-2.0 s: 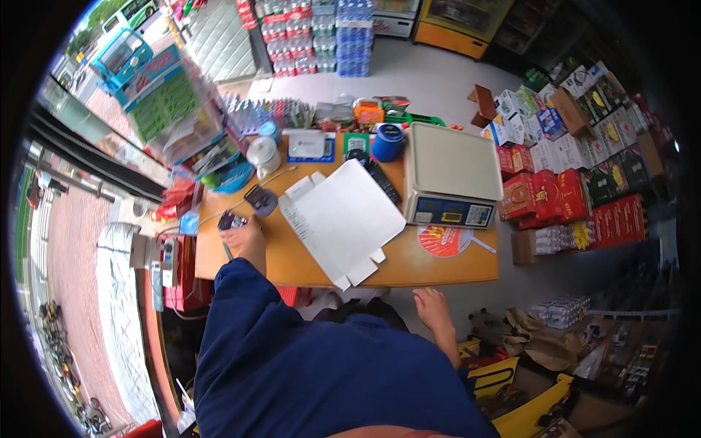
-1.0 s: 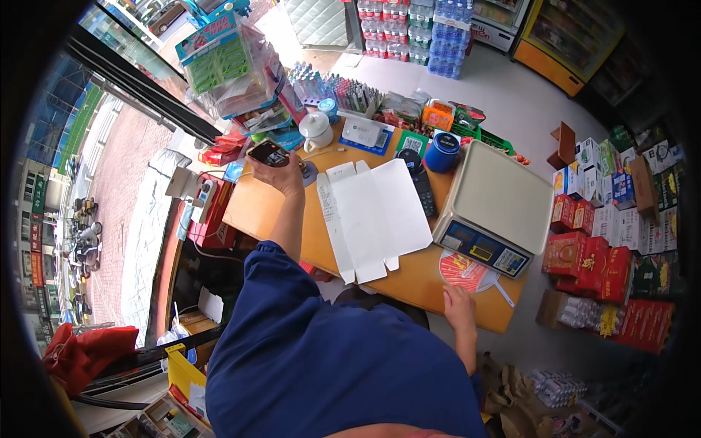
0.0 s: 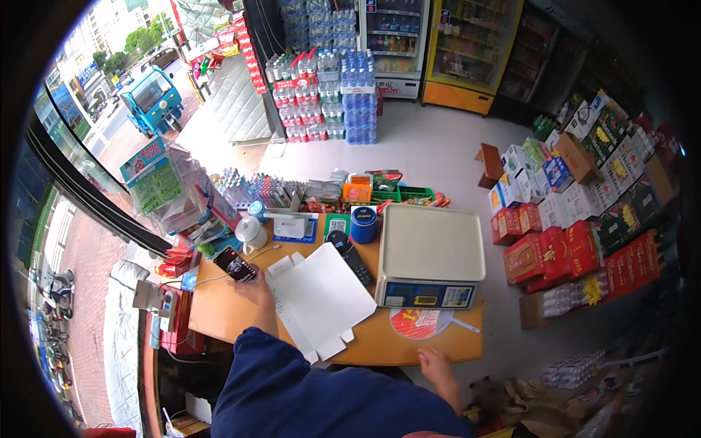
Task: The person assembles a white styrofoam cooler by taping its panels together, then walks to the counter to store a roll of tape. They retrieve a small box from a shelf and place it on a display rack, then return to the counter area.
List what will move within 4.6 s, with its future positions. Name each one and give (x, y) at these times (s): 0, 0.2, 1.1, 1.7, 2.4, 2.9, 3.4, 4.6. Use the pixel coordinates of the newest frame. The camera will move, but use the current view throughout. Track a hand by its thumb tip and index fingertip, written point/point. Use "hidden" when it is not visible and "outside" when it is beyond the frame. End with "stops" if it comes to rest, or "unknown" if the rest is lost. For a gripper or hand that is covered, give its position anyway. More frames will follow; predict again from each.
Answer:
left hand: (261, 273)/(226, 283) (272, 288)/(240, 292) (482, 331)/(491, 316) (505, 318)/(512, 304) (516, 272)/(515, 263) (502, 187)/(501, 180) (467, 141)/(462, 140) (413, 66)/(410, 64)
right hand: (422, 356)/(421, 352) (428, 360)/(427, 357) (530, 341)/(528, 339) (513, 369)/(512, 369) (534, 283)/(532, 284) (522, 226)/(521, 228) (494, 162)/(494, 163) (453, 82)/(453, 83)

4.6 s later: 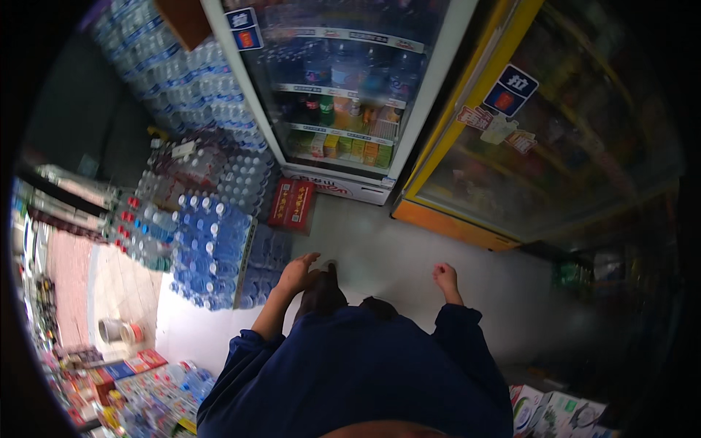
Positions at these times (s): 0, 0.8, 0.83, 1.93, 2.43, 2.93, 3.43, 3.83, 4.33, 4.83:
left hand: (318, 272)/(320, 254) (330, 223)/(341, 213) (331, 225)/(342, 215) (387, 282)/(401, 278) (423, 312)/(432, 317) (402, 421)/(407, 424) outside outside outside outside
right hand: (435, 265)/(433, 265) (387, 315)/(381, 321) (389, 313)/(384, 318) (387, 350)/(385, 348) (297, 353)/(293, 354) (312, 424)/(312, 420) (311, 432)/(309, 428) outside outside outside

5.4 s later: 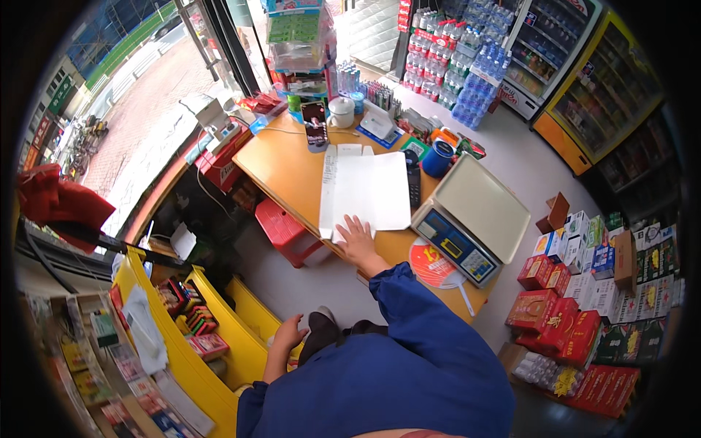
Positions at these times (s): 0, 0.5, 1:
left hand: (306, 331)/(300, 316) (288, 285)/(287, 271) (278, 208)/(280, 201)
right hand: (338, 242)/(337, 225) (336, 237)/(337, 220) (345, 207)/(343, 201)

